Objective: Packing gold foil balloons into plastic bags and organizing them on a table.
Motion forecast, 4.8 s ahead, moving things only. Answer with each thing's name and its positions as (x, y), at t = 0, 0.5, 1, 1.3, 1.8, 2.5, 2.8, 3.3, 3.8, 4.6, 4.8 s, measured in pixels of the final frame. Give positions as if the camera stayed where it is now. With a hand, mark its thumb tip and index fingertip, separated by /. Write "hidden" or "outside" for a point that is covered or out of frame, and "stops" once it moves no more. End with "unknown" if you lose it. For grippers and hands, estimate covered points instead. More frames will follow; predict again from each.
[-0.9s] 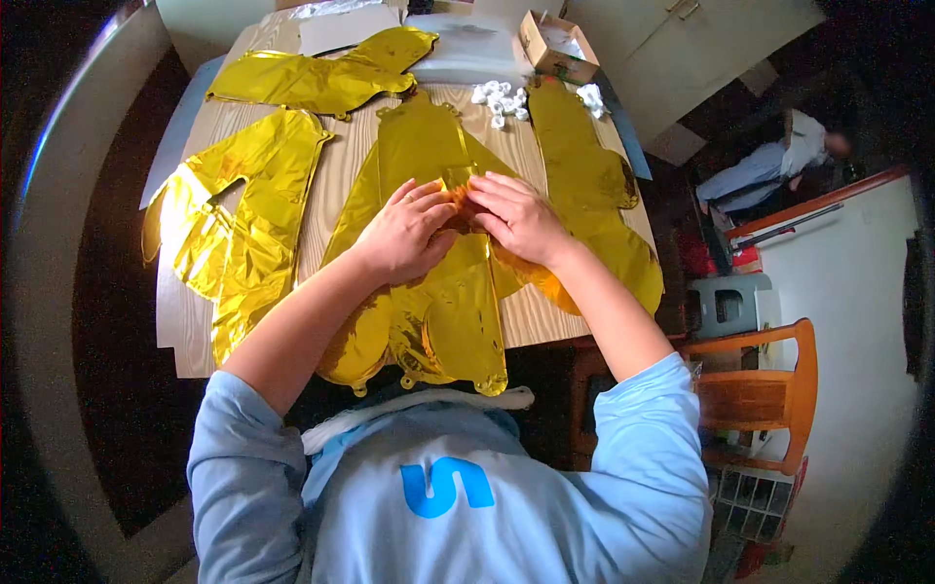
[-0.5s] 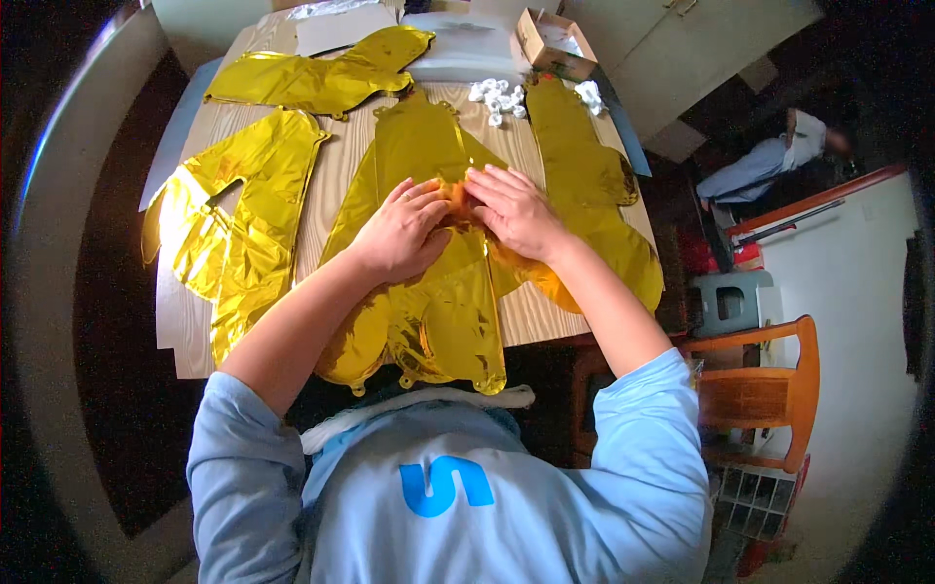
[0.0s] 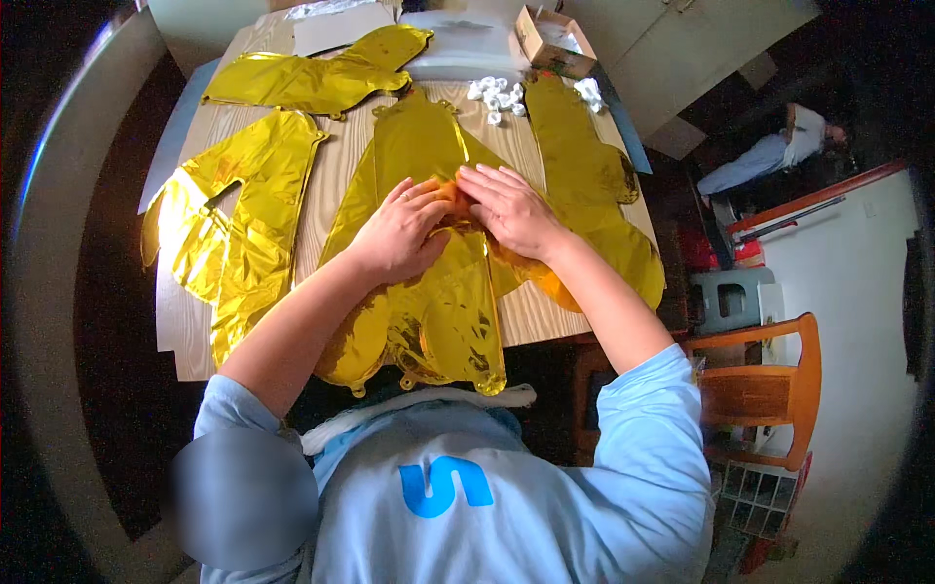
left hand: (442, 235)/(451, 207) (398, 218)/(400, 206) (391, 232)/(396, 208) (390, 232)/(398, 210) (392, 234)/(397, 210) (452, 219)/(465, 198) (455, 218)/(463, 199) (454, 217)/(461, 199) (465, 193)/(470, 176) (466, 184)/(470, 169) (464, 184)/(470, 169)
right hand: (474, 209)/(462, 182) (476, 206)/(468, 177) (475, 205)/(469, 176) (474, 202)/(468, 174) (476, 204)/(466, 172) (479, 212)/(464, 172) (478, 210)/(470, 172) (485, 235)/(480, 211) (482, 238)/(480, 216) (484, 242)/(481, 217) (485, 224)/(482, 207)

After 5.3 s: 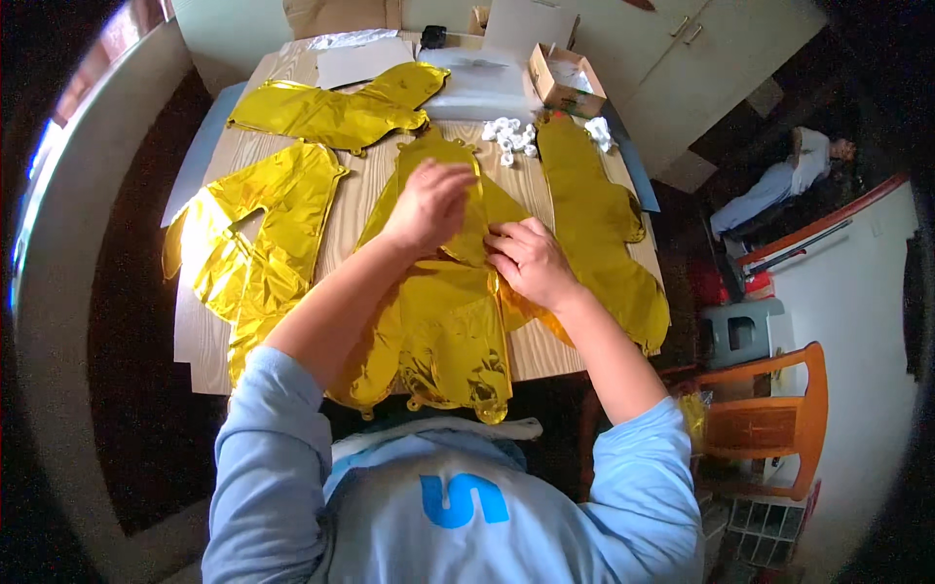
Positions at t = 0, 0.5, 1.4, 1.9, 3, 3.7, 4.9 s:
left hand: (458, 196)/(472, 181) (369, 316)/(370, 271) (367, 321)/(372, 272) (377, 320)/(380, 273) (377, 325)/(383, 277) (466, 314)/(472, 255) (428, 297)/(445, 253)
right hand: (493, 257)/(491, 241) (494, 256)/(489, 237) (499, 263)/(496, 244) (500, 255)/(494, 240) (500, 259)/(495, 242) (499, 257)/(495, 239) (469, 389)/(467, 379)

